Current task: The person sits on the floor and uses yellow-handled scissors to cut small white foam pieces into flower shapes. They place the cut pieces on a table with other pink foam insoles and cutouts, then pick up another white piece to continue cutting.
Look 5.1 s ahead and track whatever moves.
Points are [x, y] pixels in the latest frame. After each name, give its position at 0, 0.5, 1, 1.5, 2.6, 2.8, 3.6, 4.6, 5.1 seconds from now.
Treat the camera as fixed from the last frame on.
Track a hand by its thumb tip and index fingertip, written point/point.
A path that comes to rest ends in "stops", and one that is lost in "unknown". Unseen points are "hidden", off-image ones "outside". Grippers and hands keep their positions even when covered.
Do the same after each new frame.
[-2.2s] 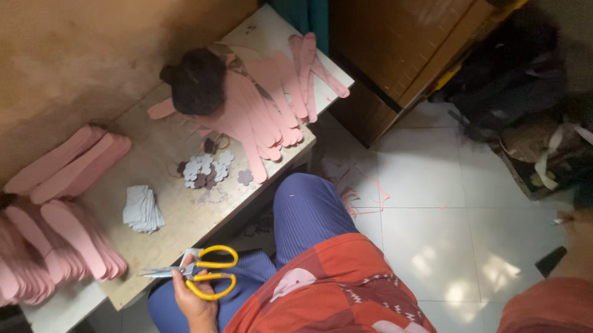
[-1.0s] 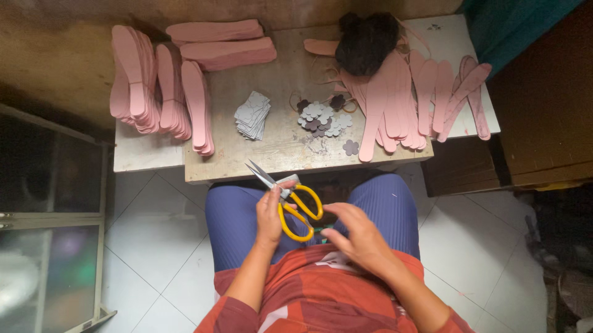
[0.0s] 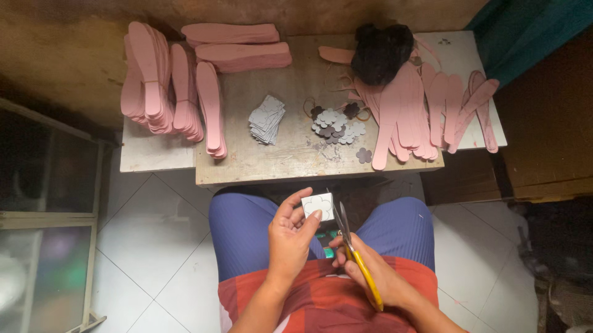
small white foam square: [318, 207] [324, 217] [327, 217] [333, 221] [325, 219] [326, 217] [329, 221] [328, 223] [326, 225]
left hand: [319, 214]/[308, 188] [326, 223]/[317, 200] [328, 223]/[320, 201] [334, 227]/[328, 204] [324, 221]/[319, 195] [331, 219]/[317, 193] [334, 224]/[323, 200] [328, 225]/[314, 198] [328, 228]/[314, 197]
right hand: [344, 266]/[334, 248] [341, 259]/[339, 256] [349, 261]/[344, 262] [352, 257]/[336, 236] [347, 260]/[348, 264] [345, 259]/[345, 262] [346, 258]/[340, 249] [345, 264]/[349, 259] [348, 270]/[352, 265]

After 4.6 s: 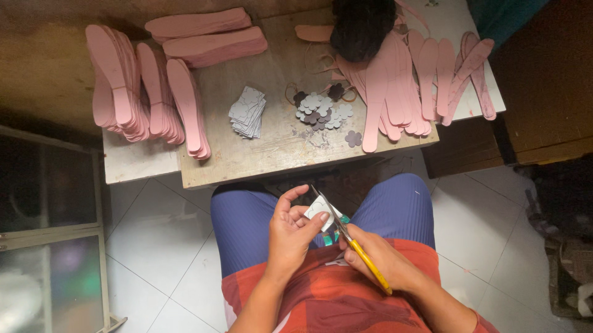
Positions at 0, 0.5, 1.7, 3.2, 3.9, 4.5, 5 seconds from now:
small white foam square: [322, 213] [321, 216] [320, 217] [340, 219] [338, 221] stops
left hand: [323, 215]/[306, 188] [322, 219]/[306, 188] [320, 220]/[303, 189] [342, 225]/[338, 229] [337, 220]/[334, 211] stops
right hand: [342, 254]/[347, 248] [345, 261]/[350, 253] [346, 262]/[353, 256] [357, 256]/[337, 218] [351, 255]/[335, 218] [354, 255]/[335, 224] [348, 254]/[336, 225]

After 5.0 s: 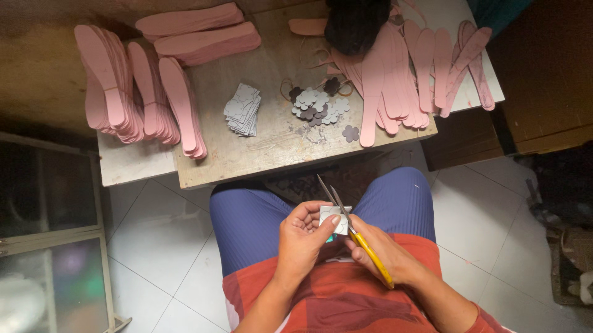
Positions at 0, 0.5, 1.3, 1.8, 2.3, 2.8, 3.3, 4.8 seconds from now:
small white foam square: [335, 220] [329, 219] [320, 217] [318, 214] [321, 215] [317, 210] stops
left hand: [335, 219]/[331, 206] [328, 220]/[323, 204] [322, 214]/[316, 202] [318, 212]/[314, 197] [327, 218]/[317, 198] [320, 214]/[307, 192] [319, 211]/[312, 193] [323, 213]/[313, 193]
right hand: [348, 250]/[336, 221] [346, 253]/[345, 239] [345, 254]/[345, 244] [345, 253]/[350, 249] [341, 253]/[347, 240] [342, 255]/[352, 247] [342, 244]/[352, 243] [343, 248]/[345, 241]

